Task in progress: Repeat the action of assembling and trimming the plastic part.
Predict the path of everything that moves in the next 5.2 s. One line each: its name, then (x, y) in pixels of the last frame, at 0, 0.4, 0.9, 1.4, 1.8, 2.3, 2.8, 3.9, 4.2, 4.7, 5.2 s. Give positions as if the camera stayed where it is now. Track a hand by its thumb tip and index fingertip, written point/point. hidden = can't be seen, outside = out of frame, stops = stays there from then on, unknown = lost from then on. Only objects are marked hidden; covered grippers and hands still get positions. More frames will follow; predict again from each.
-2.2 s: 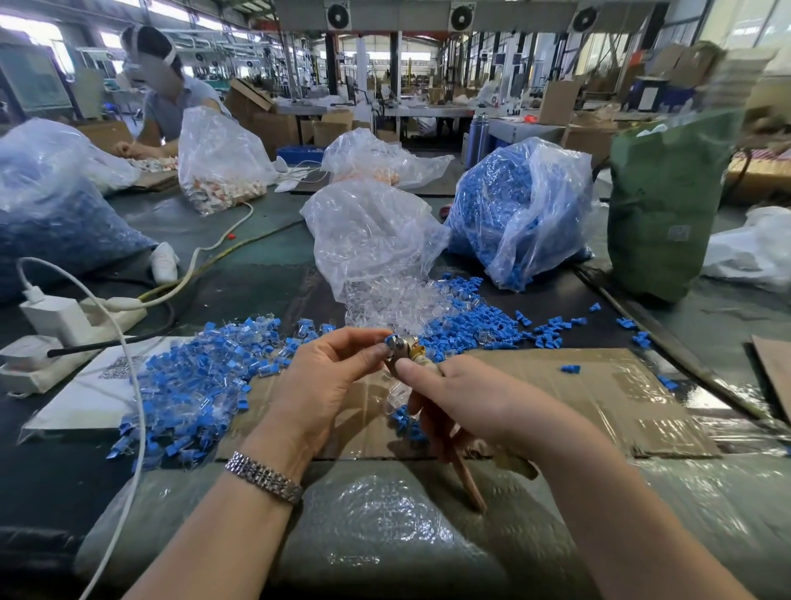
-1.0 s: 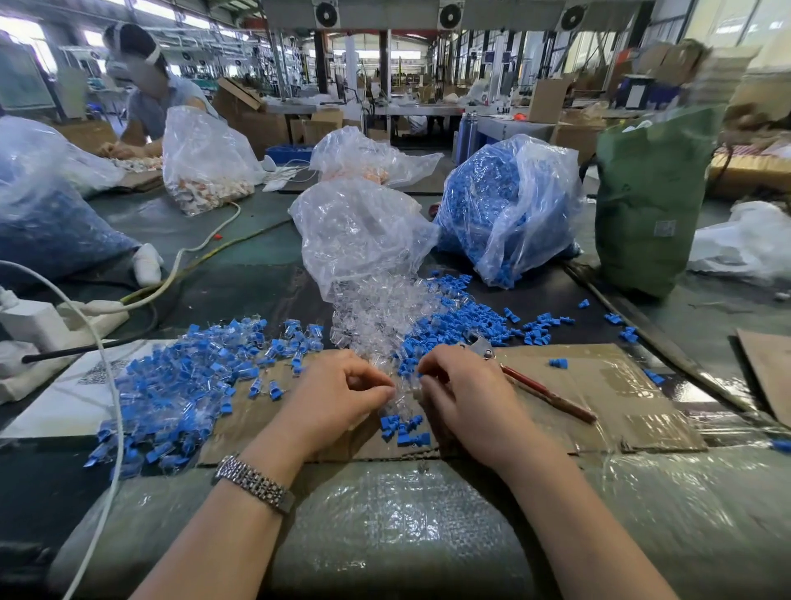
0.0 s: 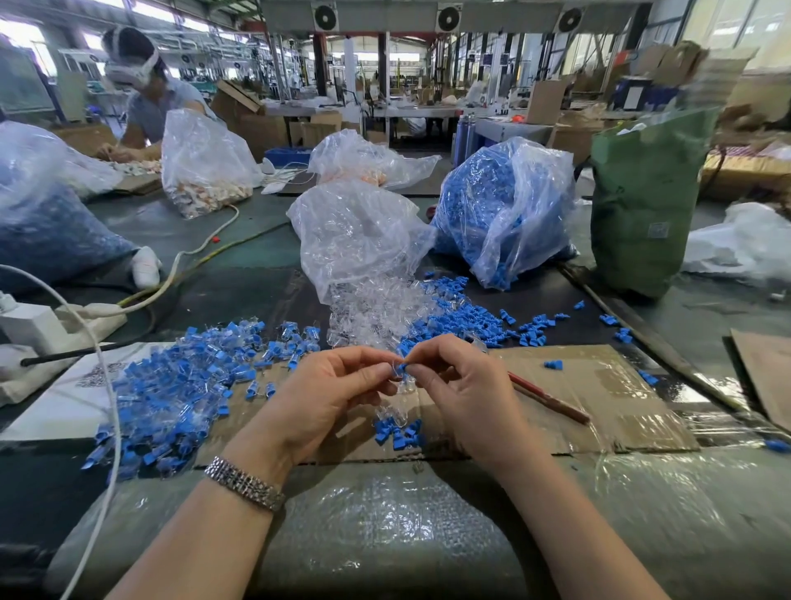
red-handled cutting pliers: (522, 384) (522, 384) (483, 370) (413, 384) (415, 388) (413, 395) (478, 362) (513, 381) stops
small blue plastic clip: (400, 369) (399, 371) (382, 350) (370, 335) (375, 342) (372, 350) hidden hidden hidden hidden hidden
small clear plastic piece: (394, 370) (393, 373) (374, 353) (365, 341) (370, 347) (369, 354) hidden hidden hidden hidden hidden
left hand: (387, 374)/(401, 364) (390, 380)/(400, 368) (373, 365)/(384, 353) (361, 350)/(371, 333) (370, 356)/(377, 340) (368, 360)/(377, 343) (312, 349)/(320, 331) (388, 366)/(384, 362) (386, 359)/(385, 358) (385, 371)/(394, 361) (385, 377)/(391, 362)
right hand: (408, 370)/(406, 365) (402, 373)/(401, 364) (478, 373)/(503, 368) (400, 392)/(410, 408) (395, 389)/(409, 408) (377, 375)/(404, 418) (460, 367)/(493, 372) (406, 353)/(398, 345) (398, 360)/(394, 354) stops

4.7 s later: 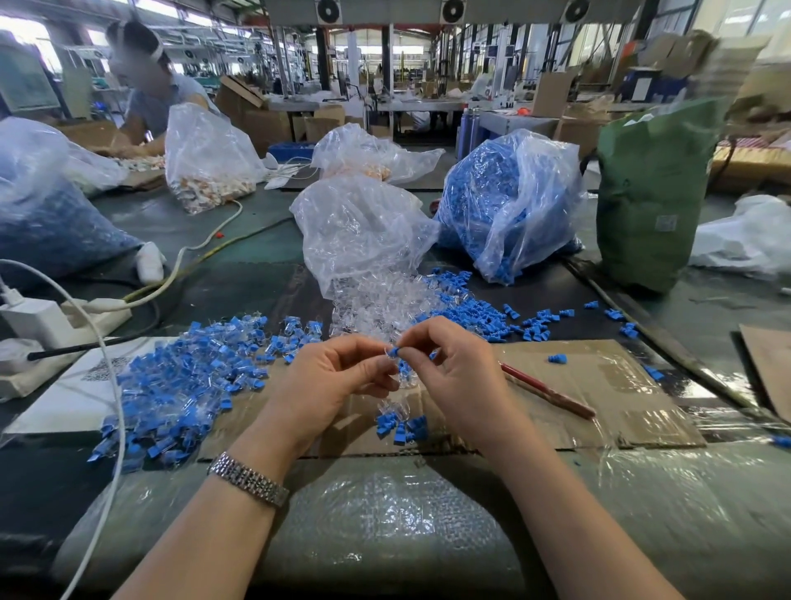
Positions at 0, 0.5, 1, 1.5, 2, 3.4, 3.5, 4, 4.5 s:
red-handled cutting pliers: (517, 376) (517, 376) (489, 363) (441, 374) (416, 389) (522, 384) stops
small blue plastic clip: (394, 353) (393, 358) (388, 348) (371, 326) (377, 338) hidden hidden hidden hidden
small clear plastic piece: (389, 355) (388, 359) (382, 351) (367, 332) (373, 343) hidden hidden hidden hidden
small blue plastic clip: hidden hidden hidden hidden hidden (418, 409) (427, 397) (418, 344) (394, 363)
small clear plastic piece: hidden hidden hidden hidden hidden (394, 406) (389, 393) (388, 359) (386, 361)
left hand: (388, 366)/(397, 355) (388, 372)/(394, 357) (380, 359)/(389, 346) (364, 341)/(371, 324) (372, 351)/(380, 334) (393, 408)/(393, 403) (390, 398)/(390, 393) (379, 368)/(392, 355) (385, 376)/(398, 362)
right hand: (400, 352)/(400, 348) (397, 356)/(397, 354) (454, 371)/(499, 353) (421, 379)/(431, 398) (383, 371)/(408, 405) (419, 409)/(424, 406) (428, 397)/(431, 390) (422, 347)/(421, 343) (401, 365)/(398, 364)

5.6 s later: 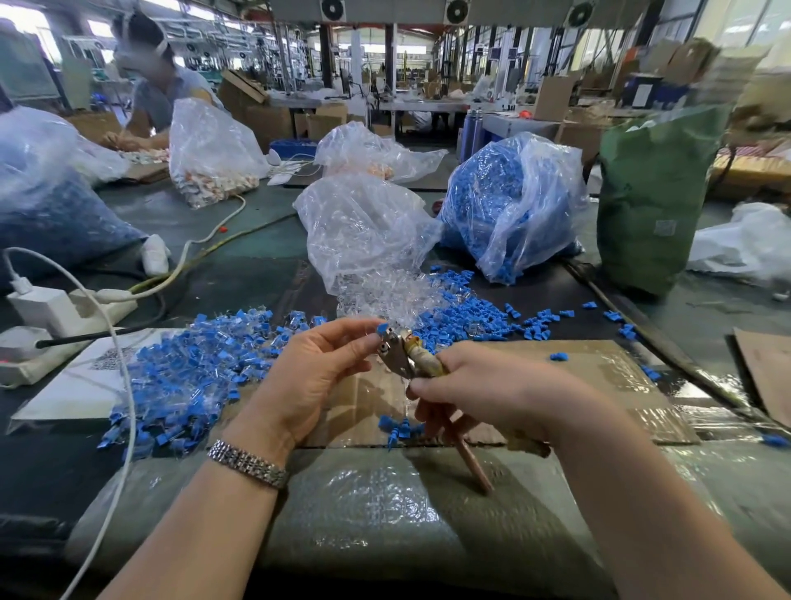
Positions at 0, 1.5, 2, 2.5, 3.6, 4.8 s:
red-handled cutting pliers: (428, 377) (524, 375) (524, 375) (524, 375) (524, 375) (427, 373)
small blue plastic clip: hidden hidden (438, 389) (428, 357) (400, 360) (378, 328)
small clear plastic piece: hidden hidden (408, 404) (396, 354) (392, 353) (373, 333)
left hand: (377, 342)/(386, 324) (419, 403)/(409, 391) (410, 411)/(405, 402) (389, 356)/(393, 346) (392, 371)/(405, 355) (372, 344)/(381, 324)
right hand: (408, 383)/(421, 405) (407, 420)/(428, 415) (436, 390)/(444, 389) (432, 365)/(428, 356) (401, 354)/(401, 353) (398, 375)/(414, 396)

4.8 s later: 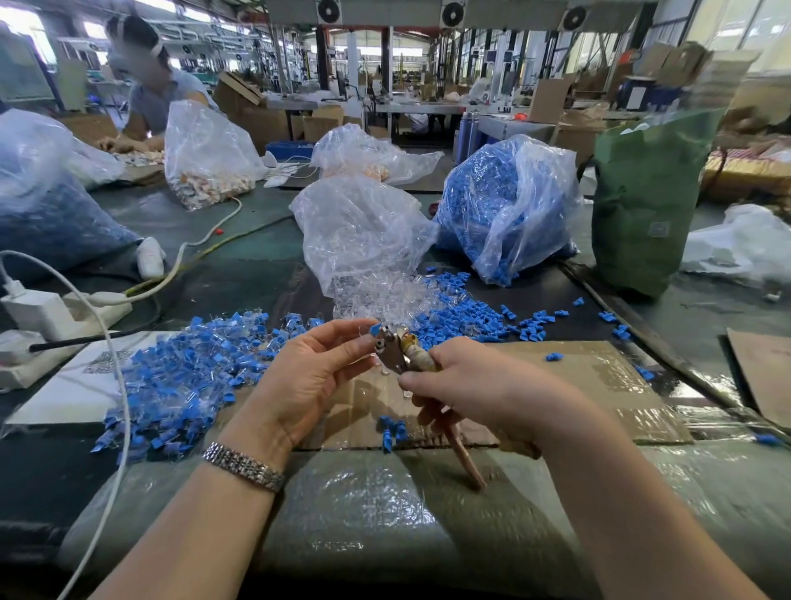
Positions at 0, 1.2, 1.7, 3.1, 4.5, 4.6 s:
red-handled cutting pliers: (423, 375) (474, 352) (532, 377) stops
small blue plastic clip: hidden hidden hidden (426, 343) (398, 357) (398, 353)
left hand: (368, 345)/(378, 325) (298, 338)/(302, 314) (376, 373)/(390, 359) (385, 362)/(391, 343) (392, 366)/(401, 354) (390, 364)/(399, 353)
right hand: (395, 376)/(411, 397) (452, 358)/(479, 364) (394, 428)/(400, 414) (428, 344)/(426, 343) (406, 358)/(402, 351) (423, 345)/(425, 326)

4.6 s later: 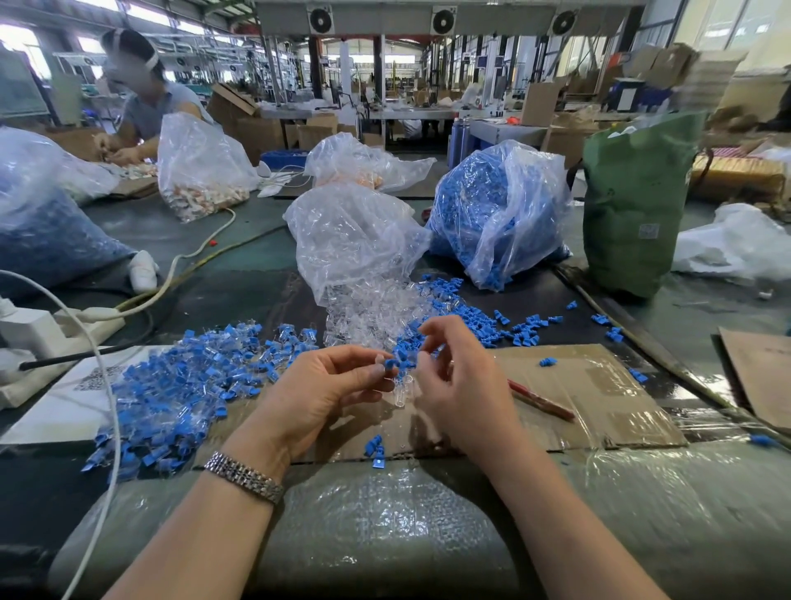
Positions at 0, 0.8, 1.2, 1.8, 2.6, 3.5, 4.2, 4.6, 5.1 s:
red-handled cutting pliers: (519, 390) (414, 384) (405, 389) (463, 357) (523, 394) stops
small blue plastic clip: (389, 362) (369, 335) (371, 345) hidden hidden hidden hidden hidden hidden
small clear plastic piece: (379, 360) (365, 342) (366, 348) hidden hidden hidden hidden hidden hidden
small blue plastic clip: hidden hidden hidden hidden hidden (426, 364) (412, 369) (402, 382) (403, 373)
left hand: (381, 374)/(391, 362) (362, 350)/(369, 333) (368, 354)/(371, 338) (301, 346)/(300, 325) (363, 376)/(385, 366) (414, 410)/(405, 401) (386, 385)/(390, 333) (396, 395)/(401, 343) (394, 386)/(402, 374)
right hand: (414, 354)/(416, 335) (404, 391)/(407, 405) (379, 380)/(399, 412) (446, 362)/(475, 381) (368, 441)/(358, 436) (429, 368)/(430, 369) (420, 372)/(417, 368) (409, 380)/(405, 378) (412, 368)/(418, 350)

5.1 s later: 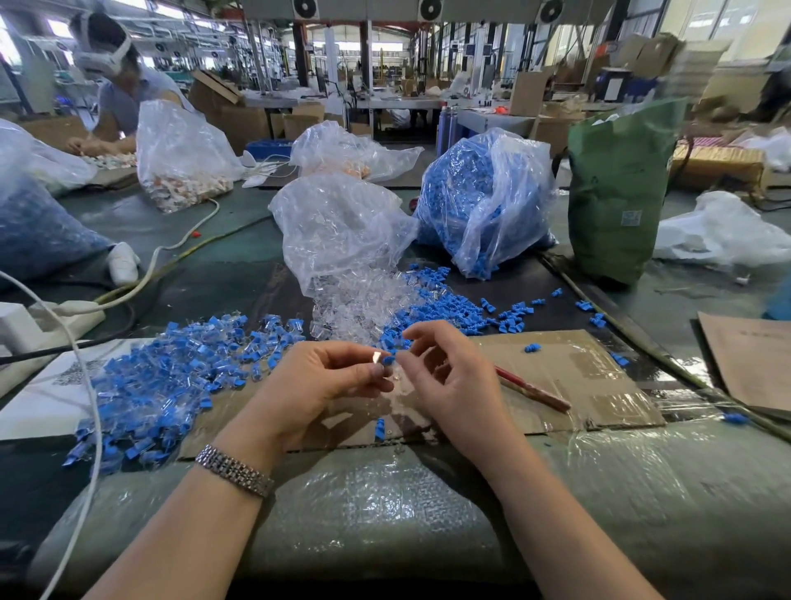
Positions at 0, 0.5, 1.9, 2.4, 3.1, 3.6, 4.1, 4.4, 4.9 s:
red-handled cutting pliers: (508, 377) (456, 349) (434, 343) (495, 373) (495, 373) (495, 373) (495, 373) (495, 373) (450, 345)
small blue plastic clip: (388, 360) (363, 335) (325, 324) hidden hidden hidden hidden hidden hidden
small clear plastic piece: (377, 358) (358, 340) (320, 330) hidden hidden hidden hidden hidden hidden
small blue plastic clip: hidden hidden hidden hidden hidden (385, 329) (374, 347) (372, 343) (362, 332)
left hand: (379, 374)/(387, 361) (359, 346)/(365, 335) (326, 333)/(323, 326) (383, 374)/(384, 361) (391, 378)/(386, 374) (361, 350)/(371, 340) (368, 353)/(376, 340) (365, 355)/(371, 338) (355, 346)/(361, 331)
right hand: (397, 355)/(403, 338) (452, 367)/(469, 374) (409, 343)/(437, 364) (418, 343)/(421, 328) (396, 337)/(404, 341) (395, 332)/(387, 324) (382, 345)/(378, 341) (400, 317)/(403, 311) (450, 360)/(470, 372)

